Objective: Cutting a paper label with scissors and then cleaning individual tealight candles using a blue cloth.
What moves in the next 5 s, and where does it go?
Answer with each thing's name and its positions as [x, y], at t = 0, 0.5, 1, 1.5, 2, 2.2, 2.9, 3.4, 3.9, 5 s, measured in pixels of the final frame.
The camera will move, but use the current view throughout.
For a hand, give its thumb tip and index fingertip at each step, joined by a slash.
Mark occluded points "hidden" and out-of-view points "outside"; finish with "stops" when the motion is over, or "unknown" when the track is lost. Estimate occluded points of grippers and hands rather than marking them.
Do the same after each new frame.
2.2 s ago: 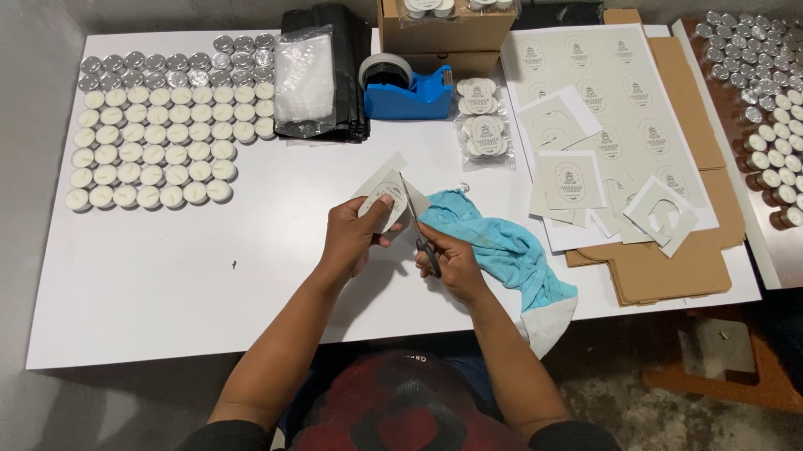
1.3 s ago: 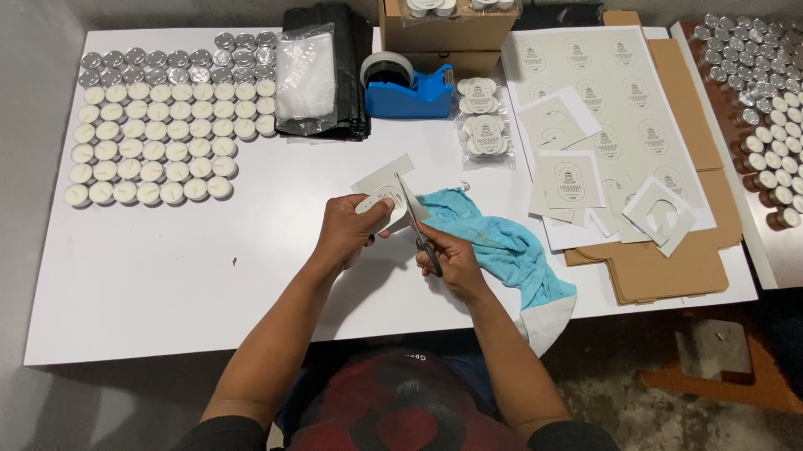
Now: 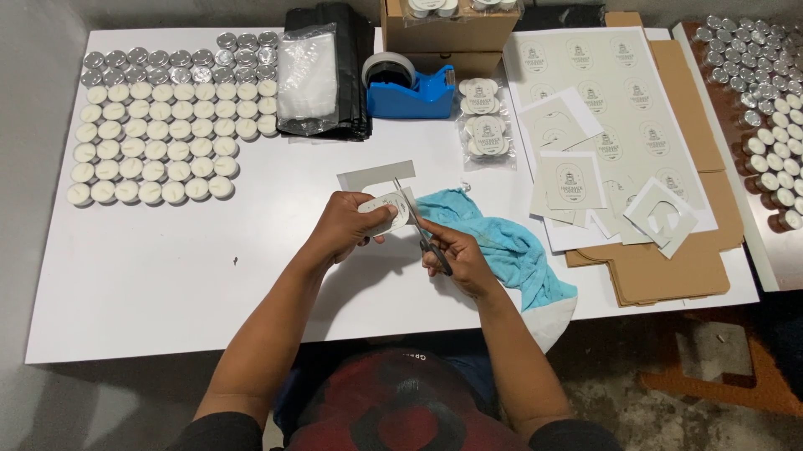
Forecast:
oval printed paper label: [384, 210] [383, 211] [380, 208] [376, 202] [375, 202] [374, 202] [374, 202] [375, 203] [376, 203] [351, 194]
square paper label border: [381, 192] [388, 191] [382, 191] [393, 182] [390, 182] [393, 183] [399, 182] [402, 185] [400, 190] [392, 210]
black-handled scissors: [422, 232] [421, 230] [415, 228] [412, 226] [408, 226] [408, 224] [409, 227] [412, 230] [414, 229] [448, 219]
left hand: [393, 213]/[391, 211] [392, 213]/[390, 213] [390, 210]/[388, 210] [396, 200]/[398, 209] [395, 201]/[397, 211] [394, 201]/[394, 211] [393, 204]/[391, 211] [394, 212]/[391, 212] [391, 214]/[389, 216] [361, 205]/[358, 211]
right hand: [421, 258]/[420, 220] [422, 259]/[420, 223] [417, 256]/[416, 221] [409, 255]/[415, 218] [405, 253]/[410, 219] [409, 253]/[413, 220] [415, 256]/[417, 223] [419, 257]/[421, 224] [420, 257]/[420, 224] [431, 255]/[439, 222]

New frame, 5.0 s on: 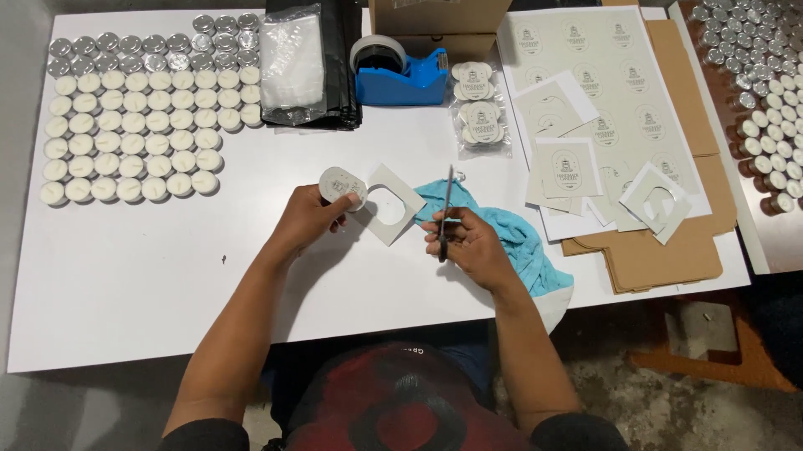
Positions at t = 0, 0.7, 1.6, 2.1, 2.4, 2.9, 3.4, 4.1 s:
oval printed paper label: [343, 189] [309, 187] [310, 185] [311, 182] [323, 184] [388, 202] [491, 125] [483, 128]
square paper label border: [386, 204] [386, 204] [379, 206] [521, 165] [570, 182] stops
black-handled scissors: [445, 218] [588, 177] [575, 194] stops
left hand: [353, 200]/[350, 206] [315, 193]/[312, 191] [317, 196]/[318, 195] [311, 191]/[318, 190] [320, 193]/[328, 191] [381, 216]/[372, 191] [324, 221]/[321, 207] [209, 189]/[190, 180]
right hand: [426, 250]/[434, 216] [594, 198]/[602, 187] [391, 220]/[400, 166] [534, 156]/[550, 144] [582, 178]/[611, 166] [400, 208]/[397, 204] [501, 133]/[507, 122] [488, 145]/[486, 140]

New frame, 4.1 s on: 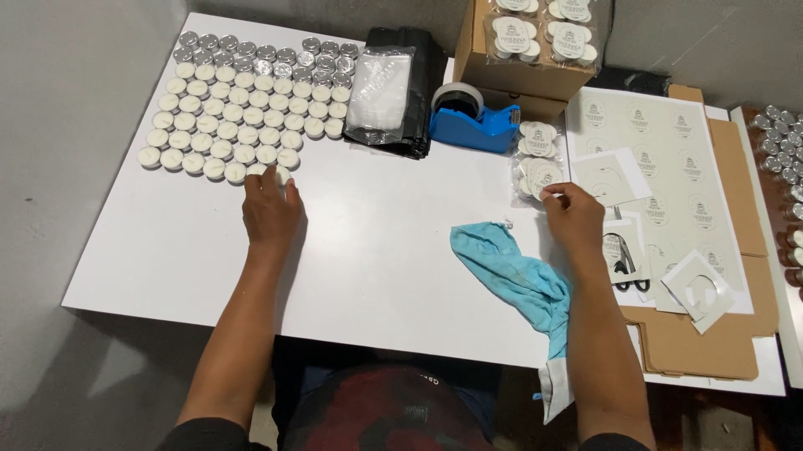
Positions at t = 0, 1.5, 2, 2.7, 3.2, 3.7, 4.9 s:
blue cloth: [522, 279] [519, 254] [510, 253] stops
white tealight candle: [281, 175] [409, 216] [408, 217] [404, 218] [405, 204] stops
left hand: [285, 183]/[271, 171] [408, 227]/[415, 207] [411, 230]/[415, 210] [409, 232]/[411, 210] [401, 213]/[404, 189] [407, 217]/[404, 199] [404, 219]/[409, 196]
right hand: [545, 198]/[544, 193] [423, 214]/[417, 204] [421, 216]/[411, 201] [417, 218]/[407, 210] [418, 211]/[410, 205] [413, 216]/[412, 205] [423, 207]/[409, 198]

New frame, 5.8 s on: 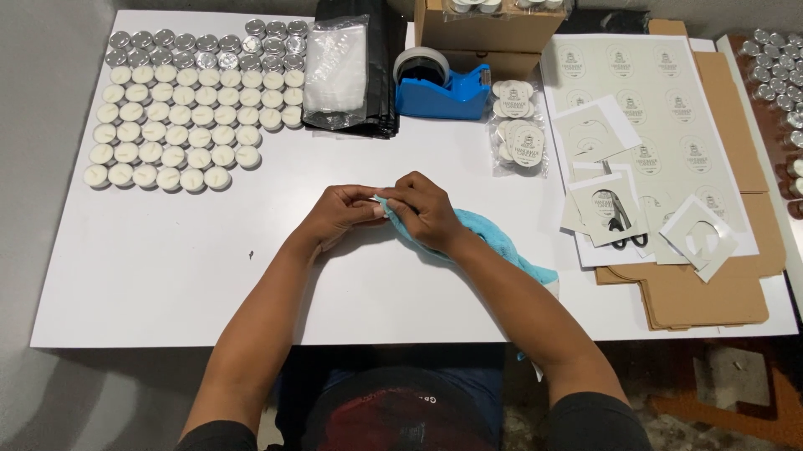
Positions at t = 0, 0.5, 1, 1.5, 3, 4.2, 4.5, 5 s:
blue cloth: [486, 236] [487, 240] [500, 245] [532, 251] [507, 254] [508, 254] [509, 253] [521, 246]
white tealight candle: [379, 207] [385, 192] [395, 189] [428, 157] [467, 134] stops
white tealight candle: [217, 178] [217, 178] [217, 178] [217, 178] [217, 178] [218, 176] [217, 175] [259, 190]
left hand: [384, 214]/[386, 193] [389, 205]/[385, 179] [399, 199]/[394, 171] [432, 163]/[433, 140] [322, 197]/[309, 188] [228, 181]/[200, 175] [228, 181]/[203, 176] [266, 193]/[243, 185]
right hand: [391, 198]/[381, 193] [399, 187]/[388, 178] [409, 205]/[401, 193] [445, 214]/[440, 208] [446, 215]/[440, 209] [443, 213]/[437, 207] [445, 213]/[439, 207] [442, 219]/[437, 206]

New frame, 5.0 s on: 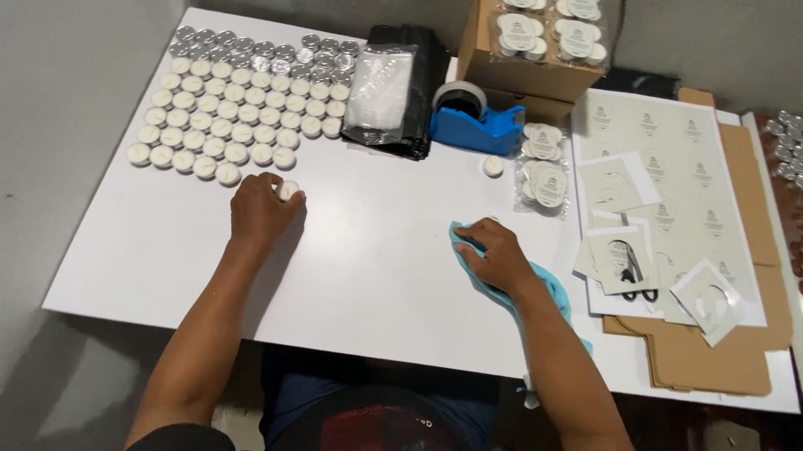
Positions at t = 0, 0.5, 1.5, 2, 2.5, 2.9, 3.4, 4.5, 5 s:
white tealight candle: [289, 190] [402, 204] [430, 225] [428, 218] [434, 225] [433, 214] [431, 216] [434, 220] [428, 231]
left hand: [296, 194]/[275, 183] [406, 213]/[397, 193] [428, 238]/[433, 216] [434, 228]/[434, 211] [432, 239]/[434, 213] [434, 220]/[436, 201] [436, 226]/[435, 205] [428, 225]/[437, 207] [432, 237]/[436, 226]
right hand: [459, 244]/[456, 231] [452, 222]/[446, 210] [449, 218]/[437, 207] [444, 224]/[433, 210] [452, 217]/[438, 207] [451, 217]/[440, 208] [441, 224]/[436, 210] [450, 222]/[446, 204] [444, 230]/[432, 219]

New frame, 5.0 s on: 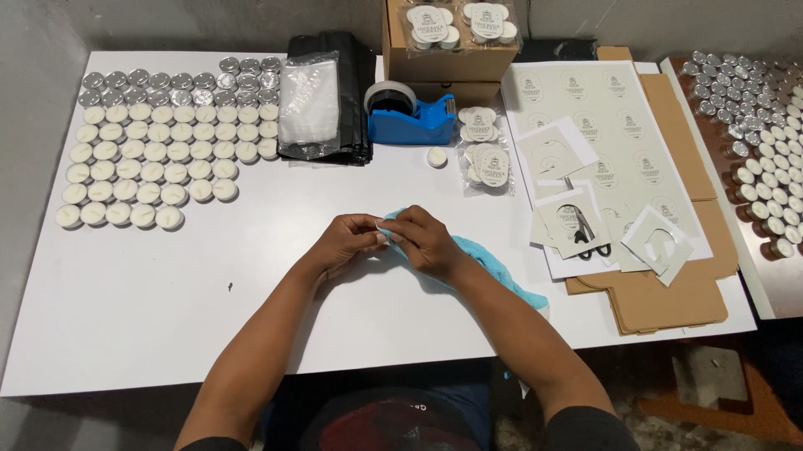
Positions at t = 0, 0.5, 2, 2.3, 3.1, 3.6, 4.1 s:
blue cloth: [479, 259] [481, 264] [522, 284] [522, 285] [509, 279] stops
white tealight candle: [381, 233] [389, 219] [411, 162] [416, 158] stops
left hand: [387, 238]/[389, 226] [389, 230]/[385, 204] [413, 172]/[401, 145] [418, 170]/[404, 142] [278, 229]/[257, 216] [188, 225]/[158, 214] [188, 228]/[168, 219]
right hand: [394, 230]/[380, 221] [403, 214]/[392, 203] [449, 238]/[451, 228] [449, 236]/[450, 228] [443, 236]/[443, 227] [438, 234]/[437, 225] [437, 235]/[436, 226]

